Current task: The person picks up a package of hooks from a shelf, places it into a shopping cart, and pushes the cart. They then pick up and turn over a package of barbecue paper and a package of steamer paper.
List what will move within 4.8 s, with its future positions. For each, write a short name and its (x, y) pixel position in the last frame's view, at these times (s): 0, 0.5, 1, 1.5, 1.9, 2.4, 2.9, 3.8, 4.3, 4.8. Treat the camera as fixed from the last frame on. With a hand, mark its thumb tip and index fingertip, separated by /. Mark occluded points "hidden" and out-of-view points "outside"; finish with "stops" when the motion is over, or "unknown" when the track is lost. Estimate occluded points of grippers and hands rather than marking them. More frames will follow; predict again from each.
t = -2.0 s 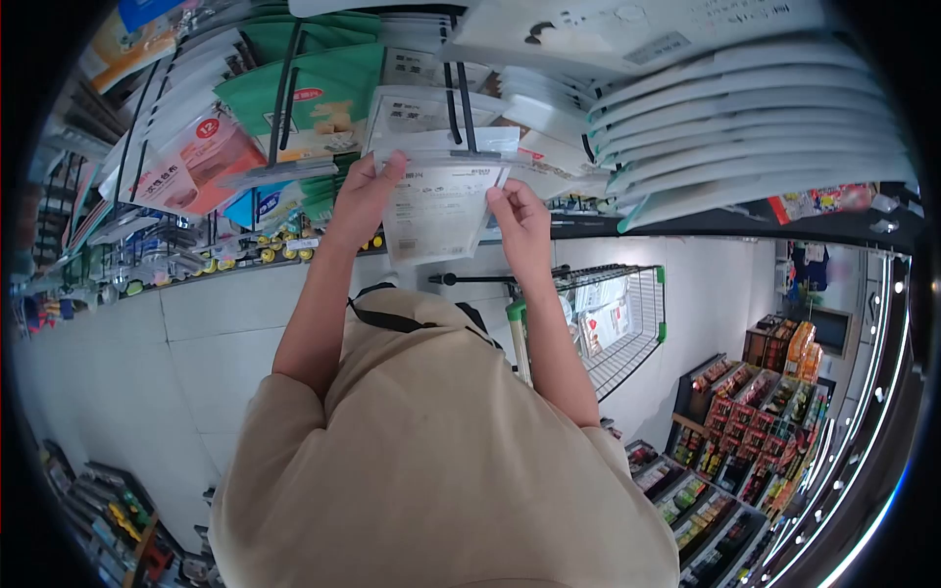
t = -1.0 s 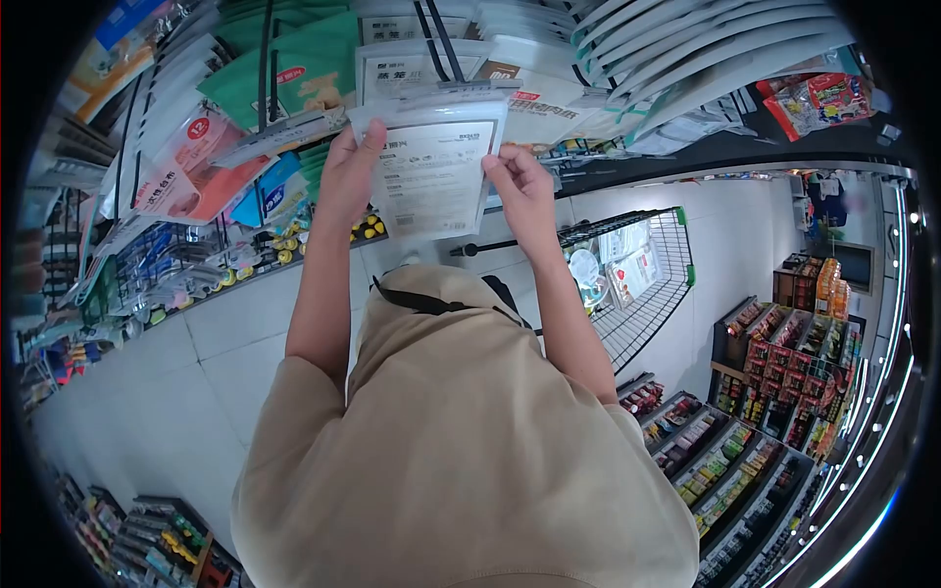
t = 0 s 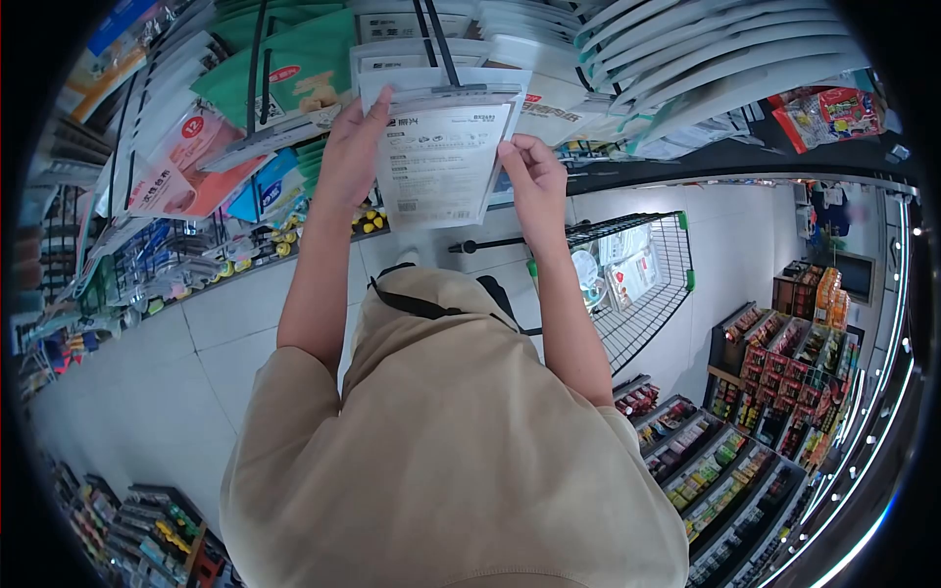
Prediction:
left hand: (381, 93)/(401, 86) (376, 99)/(398, 95) (381, 102)/(403, 98) (375, 116)/(390, 113) (377, 106)/(392, 93) (355, 106)/(363, 86) (369, 108)/(383, 86) (379, 101)/(396, 84) (376, 102)/(390, 86) (377, 118)/(385, 88)
right hand: (503, 146)/(498, 142) (494, 151)/(489, 146) (495, 153)/(490, 149) (499, 157)/(494, 153) (505, 152)/(500, 144) (489, 151)/(487, 148) (498, 157)/(496, 149) (500, 124)/(497, 122) (491, 108)/(482, 103) (493, 113)/(488, 107)

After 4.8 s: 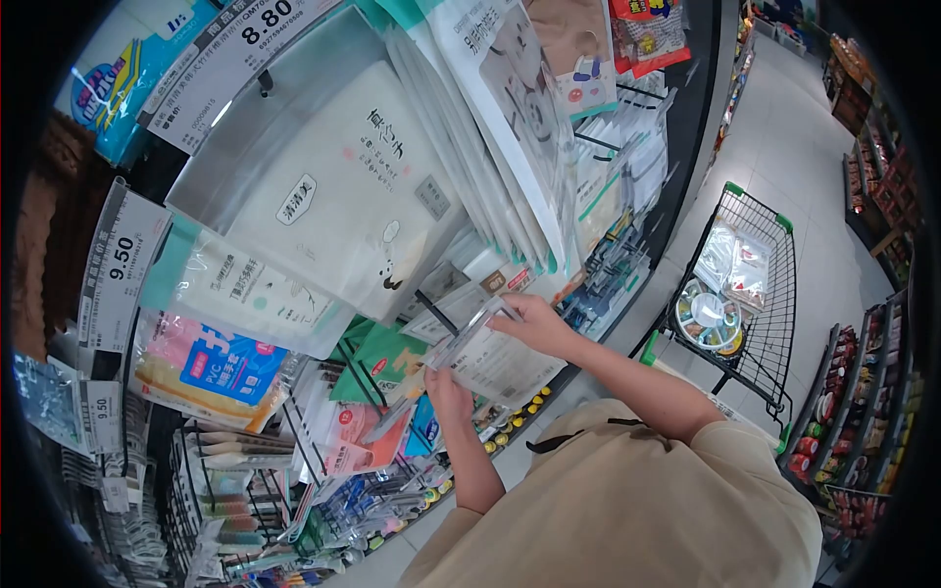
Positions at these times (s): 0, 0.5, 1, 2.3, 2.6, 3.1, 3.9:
white steamer paper package: (497, 360) (496, 356) (494, 356) (486, 356) (487, 354) (496, 354) (472, 338)
left hand: (446, 362)/(438, 341) (436, 354)/(443, 339) (437, 351)/(452, 338) (424, 355)/(442, 344) (424, 354)/(443, 344) (435, 351)/(452, 343) (422, 335)/(434, 327)
right hand: (490, 323)/(489, 319) (490, 321)/(488, 314) (489, 320)/(487, 316) (483, 324)/(483, 317) (486, 326)/(481, 315) (492, 323)/(492, 317) (496, 342)/(483, 312)

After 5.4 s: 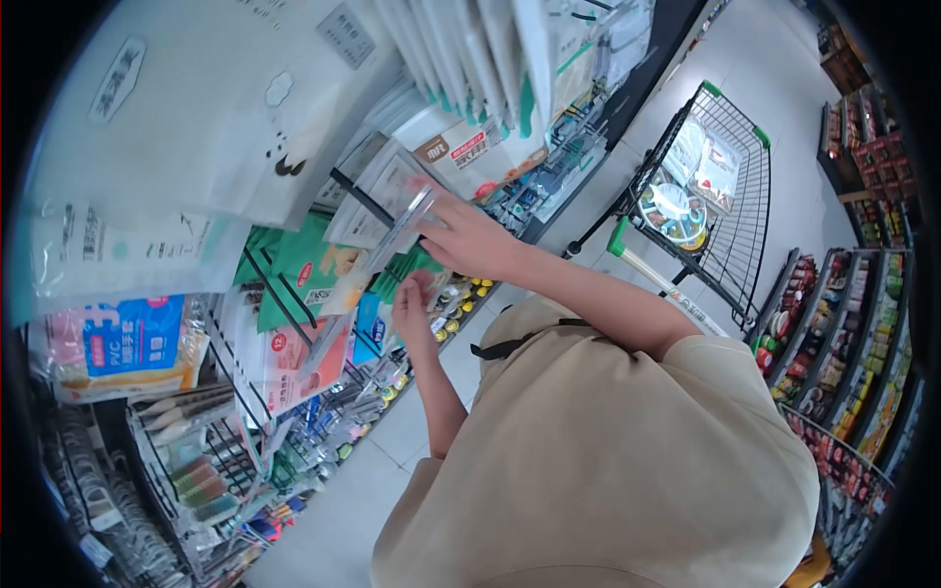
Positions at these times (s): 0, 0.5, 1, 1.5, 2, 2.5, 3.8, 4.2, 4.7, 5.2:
white steamer paper package: (685, 151) (685, 151) (685, 151) (685, 151) (685, 151) (685, 151) (685, 154) (686, 153) (709, 176) (693, 213)
shopping cart with green trim: (697, 198) (697, 198) (714, 209) (716, 205) (735, 216) (719, 215) (707, 198) (708, 192) (715, 199) (712, 207)
left hand: (410, 282)/(418, 272) (511, 277)/(515, 273) (473, 320)/(472, 312) (549, 300)/(542, 299) (618, 205)/(608, 208) (646, 205)/(636, 193) (664, 173)/(657, 172) stops
right hand: (432, 241)/(405, 218) (641, 236)/(648, 215) (679, 273)/(678, 274) (673, 271)/(669, 265) (703, 282)/(694, 265) (730, 266)/(728, 260) (690, 171)/(681, 178) (687, 170)/(683, 172) (713, 198)/(711, 198) (694, 247)/(691, 247)

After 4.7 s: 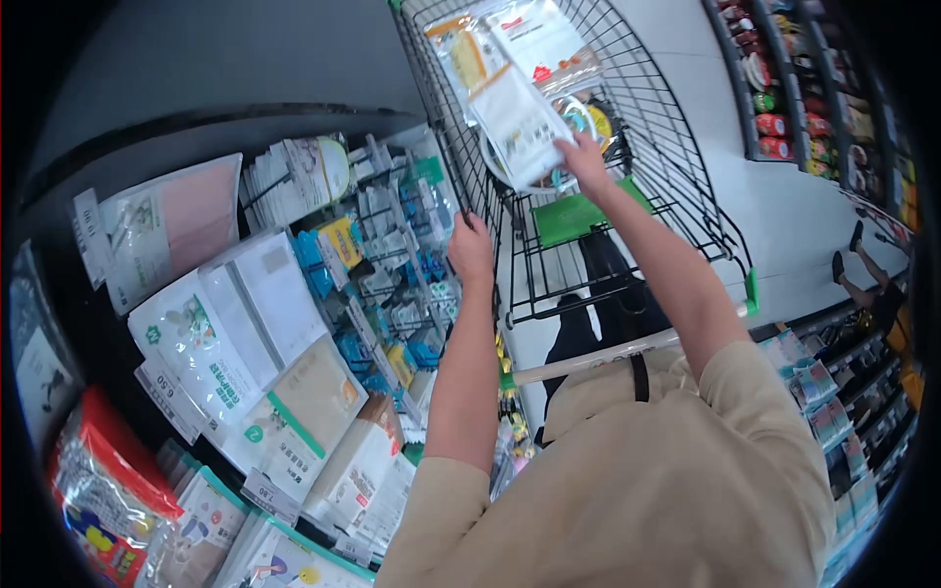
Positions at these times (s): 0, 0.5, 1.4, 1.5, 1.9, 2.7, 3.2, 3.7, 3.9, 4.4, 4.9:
white steamer paper package: (520, 126) (558, 163) (561, 171) (570, 181) (605, 391) (467, 524) (472, 522) (457, 533) (435, 524) (451, 522) (483, 533)
shopping cart with green trim: (559, 140) (566, 161) (575, 142) (579, 137) (546, 163) stops
left hand: (474, 213)/(469, 217) (474, 216)/(471, 224) (478, 216)/(468, 220) (479, 216)/(463, 214) (536, 341)/(501, 312) (476, 524)/(465, 502) (478, 535)/(472, 491) (462, 542)/(443, 523) (461, 536)/(454, 506) (473, 516)/(475, 496) (494, 519)/(495, 504)
right hand: (555, 143)/(554, 137) (597, 190)/(595, 188) (575, 196)/(580, 212) (578, 204)/(579, 220) (631, 372)/(616, 373) (458, 527)/(455, 514) (459, 555)/(448, 536) (428, 539)/(418, 534) (411, 545)/(404, 542) (435, 535)/(431, 530) (468, 518)/(466, 515)

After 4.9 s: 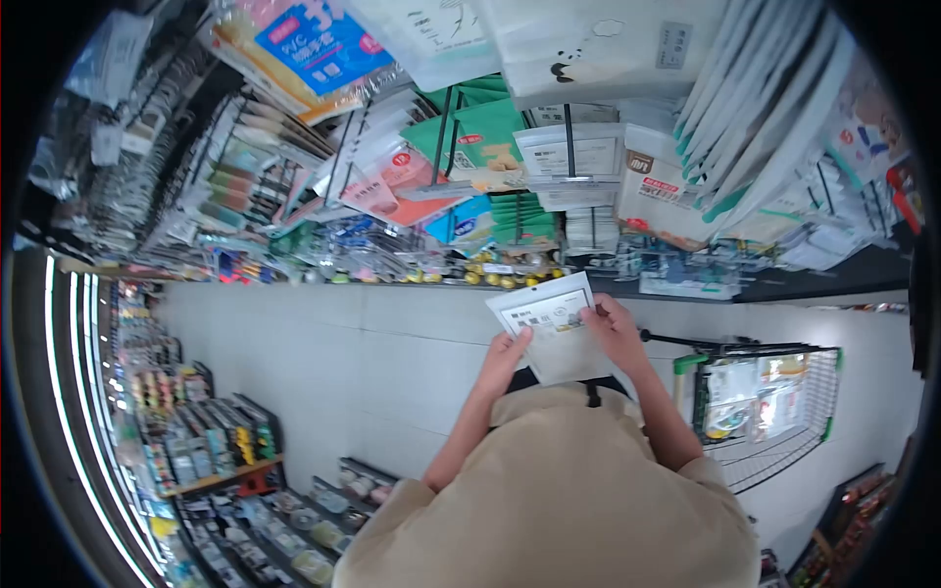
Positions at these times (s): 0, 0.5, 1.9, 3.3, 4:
white steamer paper package: (551, 329) (544, 330) (495, 283) (545, 277) (501, 262)
left hand: (530, 330)/(538, 328) (517, 321)/(529, 319) (457, 260)/(469, 269) (504, 248)/(514, 240) (463, 229)/(476, 224)
right hand: (584, 313)/(580, 308) (575, 311)/(572, 304) (521, 270)/(523, 271) (580, 277)/(579, 279) (537, 264)/(535, 265)

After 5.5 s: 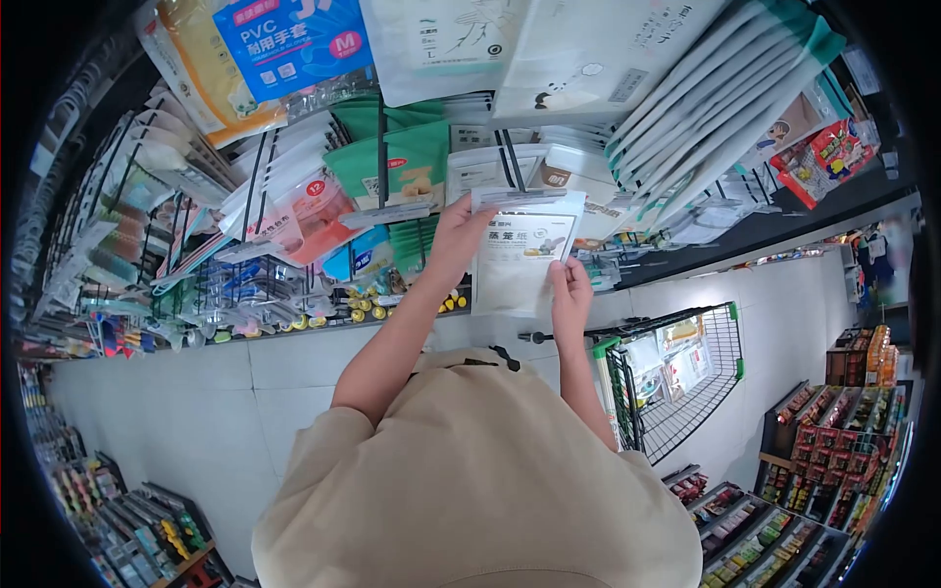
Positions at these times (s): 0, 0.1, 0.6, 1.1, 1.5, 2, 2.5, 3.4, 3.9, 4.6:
white steamer paper package: (522, 253) (520, 252) (517, 245) (519, 240) (518, 253) (523, 249) (517, 254) (512, 248) (511, 236) (508, 247)
left hand: (492, 207)/(503, 198) (489, 205)/(499, 194) (485, 192)/(493, 186) (491, 182)/(502, 181) (485, 203)/(495, 190) (487, 185)/(497, 180) (480, 202)/(489, 187) (475, 184)/(479, 177) (469, 178)/(476, 171) (468, 229)/(481, 229)
right hand: (558, 263)/(554, 260) (556, 262)/(551, 256) (556, 255)/(551, 249) (558, 250)/(553, 244) (553, 263)/(548, 257) (560, 261)/(556, 258) (558, 258)/(552, 256) (546, 246)/(542, 244) (543, 255)/(543, 251) (545, 263)/(545, 260)

